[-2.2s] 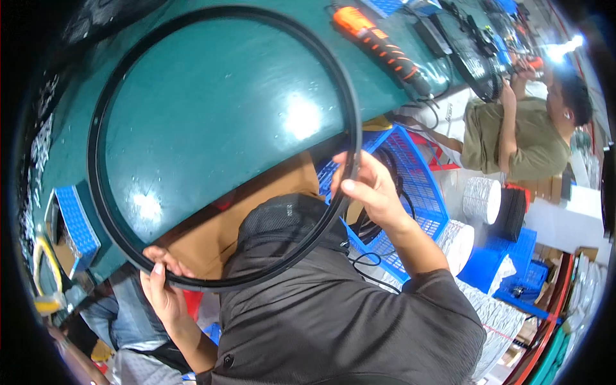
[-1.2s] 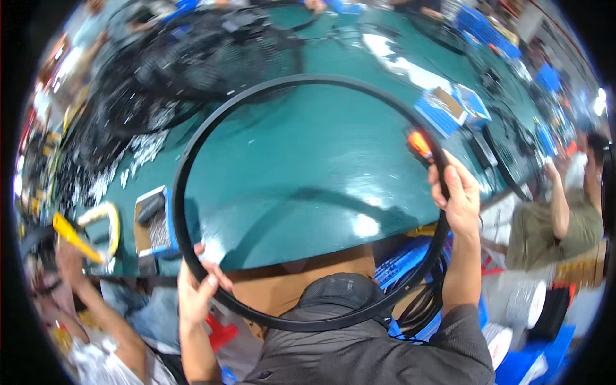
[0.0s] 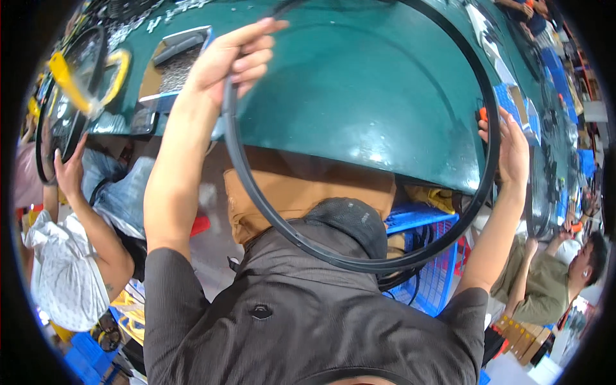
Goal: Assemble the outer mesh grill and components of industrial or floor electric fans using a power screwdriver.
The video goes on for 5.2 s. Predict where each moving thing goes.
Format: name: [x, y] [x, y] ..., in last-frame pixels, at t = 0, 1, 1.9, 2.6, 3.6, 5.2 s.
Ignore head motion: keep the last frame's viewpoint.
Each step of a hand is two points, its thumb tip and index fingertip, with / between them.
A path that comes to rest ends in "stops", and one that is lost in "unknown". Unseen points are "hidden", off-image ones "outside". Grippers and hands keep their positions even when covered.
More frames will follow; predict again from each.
black fan rim ring: [361, 125] [374, 103] [372, 103] [372, 98] [292, 96] [369, 92]
left hand: [267, 24]/[290, 28] [290, 171]/[270, 61] [255, 111]/[248, 69] [249, 104]/[245, 70] [137, 93]/[134, 76] [282, 117]/[250, 71]
right hand: [510, 117]/[494, 111] [436, 242]/[433, 220] [419, 205]/[413, 205] [521, 150]/[523, 160] [542, 122]/[545, 120] unknown

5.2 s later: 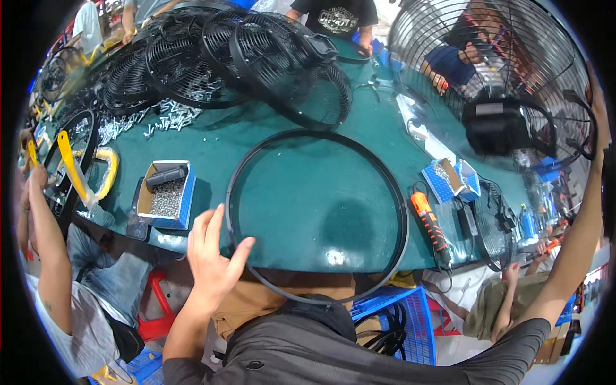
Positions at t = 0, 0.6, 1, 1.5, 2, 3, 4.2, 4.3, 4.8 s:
black wire fan grill with motor: [496, 91] [348, 265] [293, 262] [293, 239] [306, 242] [304, 223] [300, 204] [313, 208] [316, 205]
black fan grill assembly with rim: [287, 65] [287, 65] [288, 65] [289, 57] [289, 62] [310, 81] stops
left hand: [245, 241]/[221, 209] [262, 360]/[300, 302] [261, 323]/[284, 263] [268, 302]/[287, 248] [268, 302]/[285, 246] [265, 305]/[270, 263] [232, 240]/[226, 214] [228, 233]/[220, 201] [210, 196]/[213, 171]
right hand: [575, 75]/[571, 60] [412, 94]/[426, 116] [282, 114]/[321, 69] [259, 84]/[296, 40] [292, 99]/[316, 59] [363, 242]/[347, 175] [394, 179]/[409, 144] [436, 190]/[435, 179] [393, 242]/[401, 227]

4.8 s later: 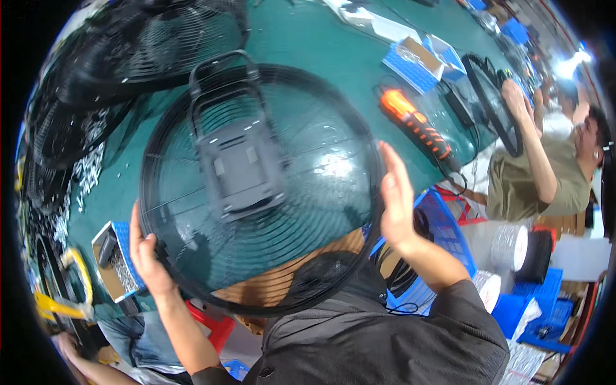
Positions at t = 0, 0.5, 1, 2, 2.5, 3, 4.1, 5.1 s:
black fan rim ring: [262, 191] [300, 173] [278, 187] [259, 191] [257, 191] [261, 188] stops
black wire fan grill with motor: [255, 183] [220, 206] [230, 199] [234, 196] [239, 193] [257, 184] stops
orange and black power screwdriver: [418, 127] [418, 127] [418, 127] [418, 127] [418, 127] [418, 127] [418, 121] [516, 192]
left hand: [150, 237]/[140, 203] [121, 251]/[116, 232] [110, 267]/[110, 249] [102, 259]/[102, 244] [105, 256]/[103, 236] [117, 250]/[106, 225] [127, 268]/[124, 265] [369, 217]/[368, 209]
right hand: [384, 176]/[386, 147] [369, 252]/[386, 167] [371, 264]/[373, 186] [369, 254]/[376, 184] [369, 251]/[375, 183] [384, 210]/[402, 154] [424, 144]/[422, 121] [548, 201]/[549, 151]

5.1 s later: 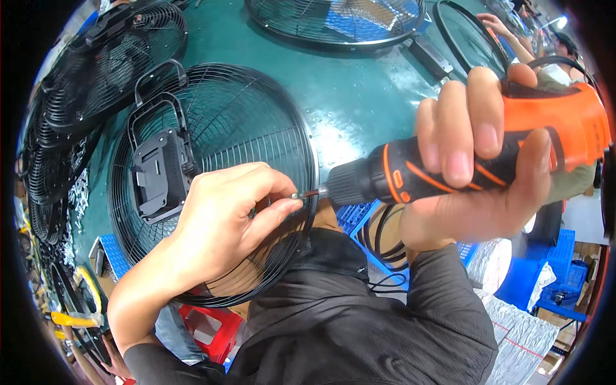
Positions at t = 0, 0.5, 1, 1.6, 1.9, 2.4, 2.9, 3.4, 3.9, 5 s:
orange and black power screwdriver: [467, 154] [450, 140] [449, 141] [385, 58] [360, 54] [361, 33] [371, 59] [377, 64] [382, 58] [470, 129]
small silver screw: [295, 196] [300, 180] [310, 172] [308, 127] [305, 127] hidden hidden hidden hidden [333, 122]
left hand: [289, 205]/[284, 196] [297, 189]/[292, 181] [301, 180]/[299, 167] [295, 126]/[309, 126] [299, 128]/[308, 130] [299, 125]/[297, 131] [313, 134]/[311, 138] [307, 139]/[310, 140] [300, 133]/[310, 138] [276, 76]/[270, 69]
right hand: [541, 166]/[525, 74] [532, 148]/[504, 64] [535, 169]/[522, 83] [385, 36]/[364, 22] [352, 38]/[342, 49] [314, 54]/[316, 16] [311, 93]/[319, 43] [309, 100]/[316, 44] [305, 116]/[301, 71] [422, 113]/[446, 87]

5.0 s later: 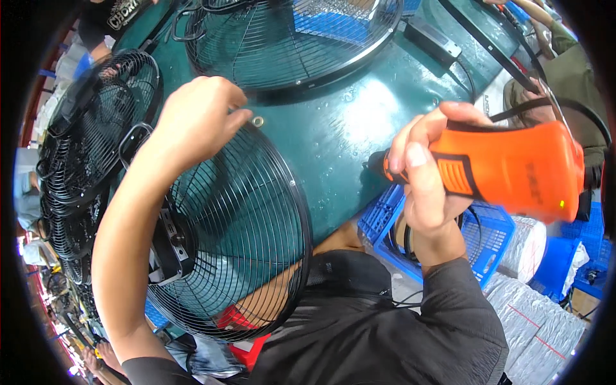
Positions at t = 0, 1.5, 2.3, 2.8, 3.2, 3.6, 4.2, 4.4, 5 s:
orange and black power screwdriver: [481, 166] [461, 184] [433, 92] [391, 97] [383, 82] [389, 94] [376, 96] [375, 100] [383, 113]
small metal washer: [258, 121] [282, 133] [159, 339] hidden hidden hidden [97, 346] [101, 345] [114, 342]
left hand: [242, 115]/[235, 107] [268, 138]/[270, 129] [159, 349]/[154, 343] [148, 343]/[149, 342] [106, 364]/[104, 363] [94, 351]/[93, 350] [96, 348]/[97, 348] [96, 347]/[97, 348] [98, 350]/[102, 354]
right hand: [413, 143]/[444, 96] [393, 156]/[429, 126] [390, 89]/[404, 63] [355, 98]/[371, 65] [344, 95]/[356, 56] [349, 102]/[360, 65] [342, 109]/[348, 69] [342, 109]/[350, 77] [347, 119]/[354, 83]

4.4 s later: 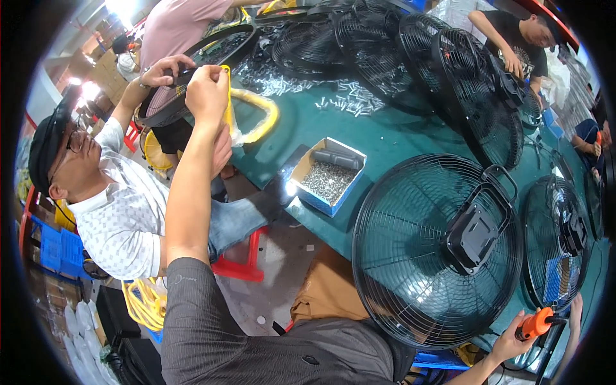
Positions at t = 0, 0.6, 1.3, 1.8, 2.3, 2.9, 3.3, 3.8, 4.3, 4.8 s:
orange and black power screwdriver: [531, 325] [529, 331] [533, 343] [537, 347] [531, 349] [536, 345] [541, 342] hidden outside outside
small metal washer: [228, 80] [245, 106] [270, 143] hidden hidden hidden hidden hidden hidden hidden
left hand: [225, 71]/[221, 72] [221, 74]/[213, 79] [319, 181]/[314, 173] [320, 180]/[320, 178] [318, 177]/[315, 178] [321, 182]/[324, 180] [334, 181]/[336, 177] [408, 349]/[411, 346] [436, 369]/[433, 371] [443, 372]/[438, 374]
right hand: [525, 314]/[538, 311] [523, 318]/[538, 315] [531, 327]/[545, 326] [531, 330]/[546, 327] [527, 331]/[542, 329] [533, 327]/[545, 324] [539, 325]/[544, 324] unknown

